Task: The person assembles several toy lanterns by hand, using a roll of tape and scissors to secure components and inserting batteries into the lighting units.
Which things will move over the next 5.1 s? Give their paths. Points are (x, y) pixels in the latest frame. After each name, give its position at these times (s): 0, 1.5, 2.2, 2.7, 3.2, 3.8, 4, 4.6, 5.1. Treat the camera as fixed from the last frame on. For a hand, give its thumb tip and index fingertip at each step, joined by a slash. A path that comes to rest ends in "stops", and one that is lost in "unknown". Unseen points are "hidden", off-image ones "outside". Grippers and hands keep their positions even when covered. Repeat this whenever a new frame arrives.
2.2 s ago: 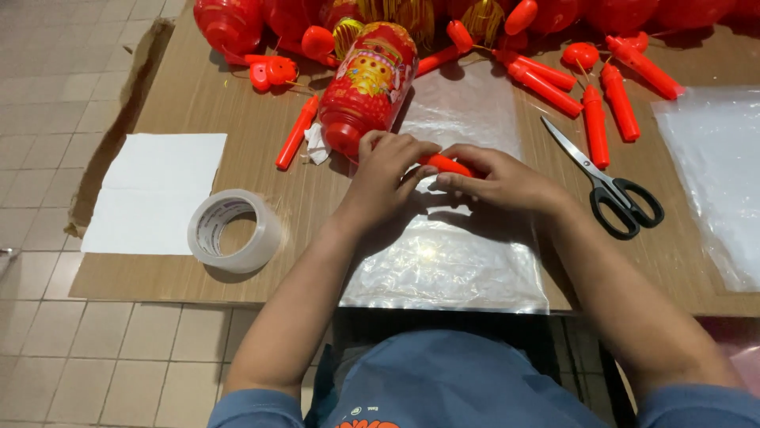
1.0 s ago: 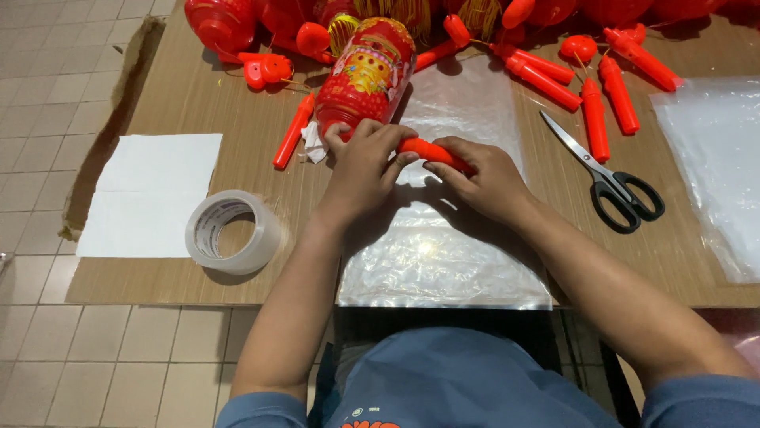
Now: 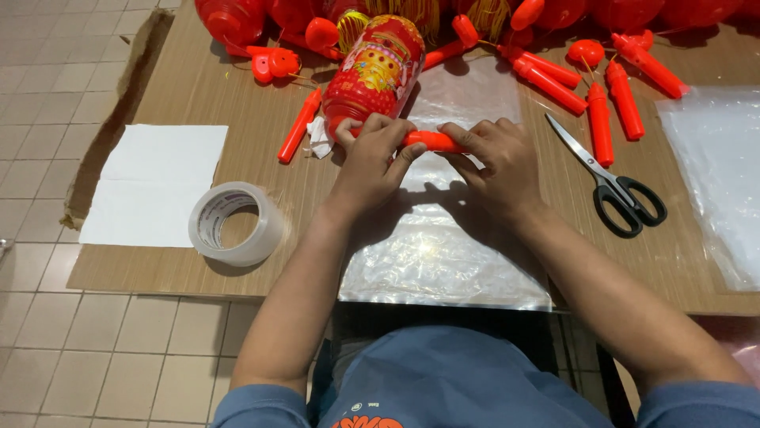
red tube lantern handle: (442, 141) (467, 132) (488, 121) (476, 130) (482, 137) (495, 128) stops
small red handle cap: (408, 139) (391, 239) stops
blue and white AA battery: hidden (434, 134) (445, 135) (422, 155) (420, 153) (442, 185) (441, 182) (460, 147) (668, 83)
blue and white AA battery: hidden hidden (423, 155) (429, 164) (424, 164) (440, 191) (437, 189) (458, 195) (453, 197)
left hand: (425, 145)/(415, 138) (414, 132)/(414, 137) (394, 118)/(449, 140) (400, 123)/(451, 148) (404, 123)/(452, 149) (424, 139)/(454, 169) (424, 138)/(455, 167) (443, 154)/(437, 149) (451, 186)/(457, 167)
right hand: (444, 150)/(441, 131) (465, 142)/(463, 121) (484, 132)/(477, 111) (470, 141)/(464, 123) (482, 149)/(478, 115) (435, 200)/(426, 172) (436, 196)/(430, 180) (458, 147)/(460, 131) (677, 75)/(682, 68)

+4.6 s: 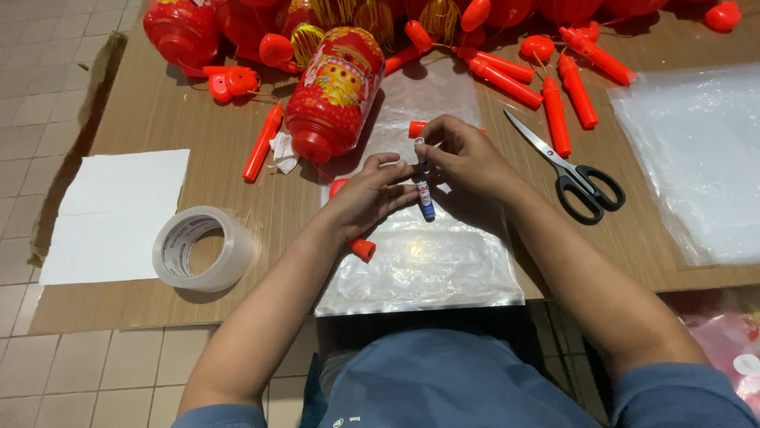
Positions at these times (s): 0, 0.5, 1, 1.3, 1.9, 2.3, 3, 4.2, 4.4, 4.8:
small red handle cap: (362, 248) (362, 248) (362, 248) (362, 248) (362, 248) (364, 248) (371, 234) (401, 139) stops
blue and white AA battery: (422, 152) (612, 74) (607, 85) (605, 87) stops
blue and white AA battery: (425, 200) (420, 202) (414, 189) (410, 181) (428, 158) (640, 80) (617, 103) (609, 101) stops
left hand: (404, 161)/(400, 156) (416, 192)/(420, 172) (410, 178)/(410, 159) (408, 168)/(399, 145) (422, 184)/(407, 143) (363, 264)/(376, 233) (371, 248)/(372, 237) (398, 148)/(404, 134) (396, 149)/(398, 134) (396, 142)/(400, 129)
right hand: (419, 153)/(419, 137) (620, 66)/(622, 59) (602, 97)/(613, 75) (560, 65)/(586, 57) (433, 171)/(429, 148) (611, 89)/(624, 86) (603, 117)/(616, 95) (541, 80)/(550, 68) (430, 150)/(435, 123) (436, 149)/(433, 124)

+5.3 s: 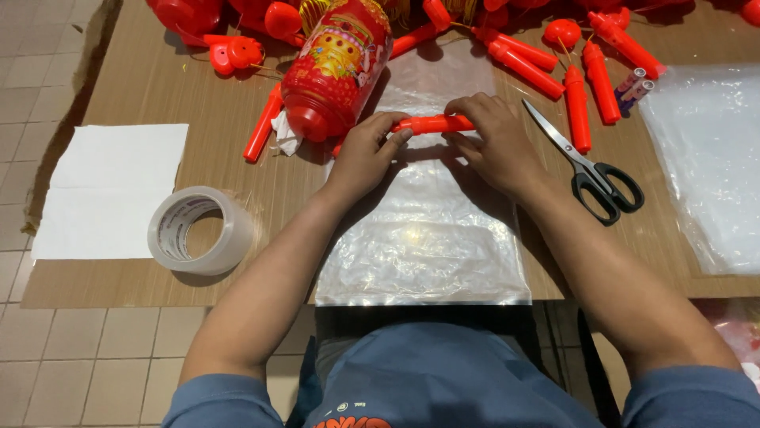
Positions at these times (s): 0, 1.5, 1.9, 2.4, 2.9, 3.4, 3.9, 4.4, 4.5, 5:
red tube lantern handle: (446, 122) (442, 129) (446, 129) (449, 129) (451, 128) (457, 125) (458, 122) (458, 131) (457, 137) (505, 108)
small red handle cap: (404, 125) (401, 129) (402, 126) (402, 124) (404, 124) (407, 124) (406, 125) (410, 129) (412, 127) (493, 94)
red printed toy lantern with gold tassel: (337, 69) (337, 69) (337, 69) (337, 69) (337, 69) (337, 69) (337, 69) (337, 69) (337, 69) (375, 70)
left hand: (411, 130)/(413, 117) (410, 136)/(413, 117) (406, 133)/(412, 114) (405, 131)/(411, 114) (407, 131)/(411, 113) (411, 131)/(415, 116) (412, 128)/(414, 120) (416, 137)/(417, 120) (416, 139)/(421, 116) (344, 106)/(346, 66)
right hand: (450, 139)/(445, 112) (446, 141)/(439, 121) (461, 140)/(454, 131) (470, 124)/(465, 135) (466, 119)/(471, 143) (468, 109)/(474, 139) (472, 114)/(476, 128) (475, 116)/(474, 145) (470, 139)/(468, 155) (501, 130)/(493, 107)

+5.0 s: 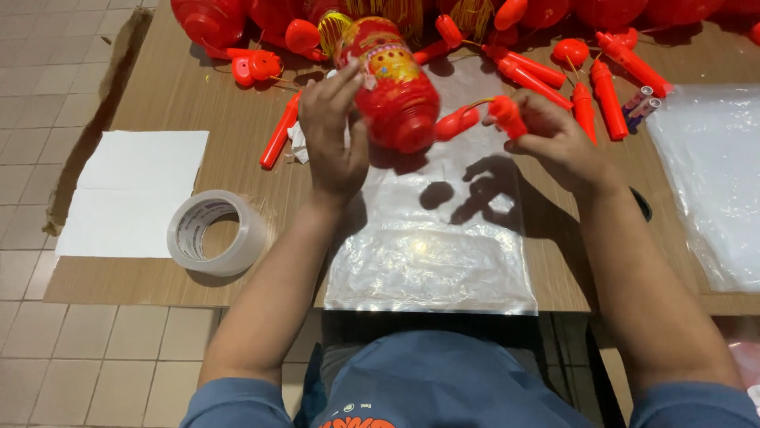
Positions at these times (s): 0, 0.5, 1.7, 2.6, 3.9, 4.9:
red tube lantern handle: (511, 121) (607, 123) (516, 176) (504, 154) (460, 134) hidden
small red handle cap: (500, 108) (646, 69) hidden (478, 109) (422, 109) (422, 109)
red printed toy lantern with gold tassel: (388, 84) (418, 113) (473, 102) (448, 156) (413, 145) (409, 143)
crumpled white tissue: (298, 143) (298, 143) (321, 131) (445, 149) (424, 122) (403, 113)
left hand: (357, 117)/(360, 80) (412, 163)/(413, 94) (315, 132)/(313, 116) (444, 164)/(445, 149) (420, 145)/(423, 122) (400, 140)/(404, 128)
right hand: (507, 143)/(500, 121) (570, 115)/(602, 134) (533, 87)/(466, 74) (468, 127)/(454, 137) (453, 172)/(457, 100) (440, 220)/(435, 121)

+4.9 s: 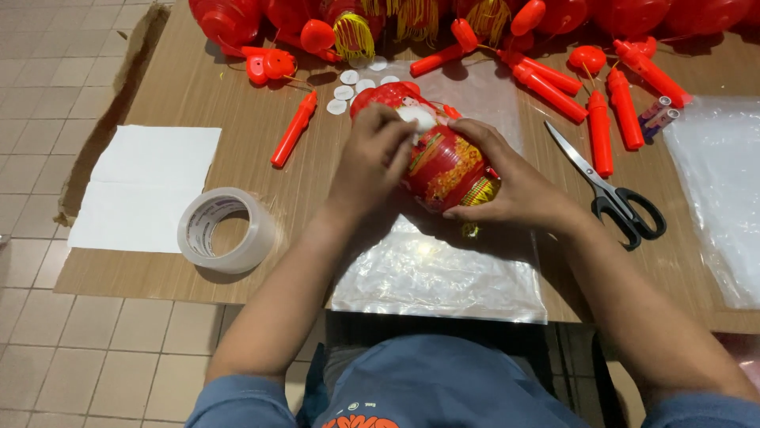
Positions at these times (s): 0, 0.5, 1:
red printed toy lantern with gold tassel: (425, 149) (417, 156) (409, 149)
crumpled white tissue: (417, 118) (377, 104) (439, 136)
left hand: (413, 144)/(416, 133) (375, 115)/(376, 107) (432, 151)/(436, 145)
right hand: (451, 226)/(449, 126) (449, 232)/(439, 140) (448, 227)/(456, 129)

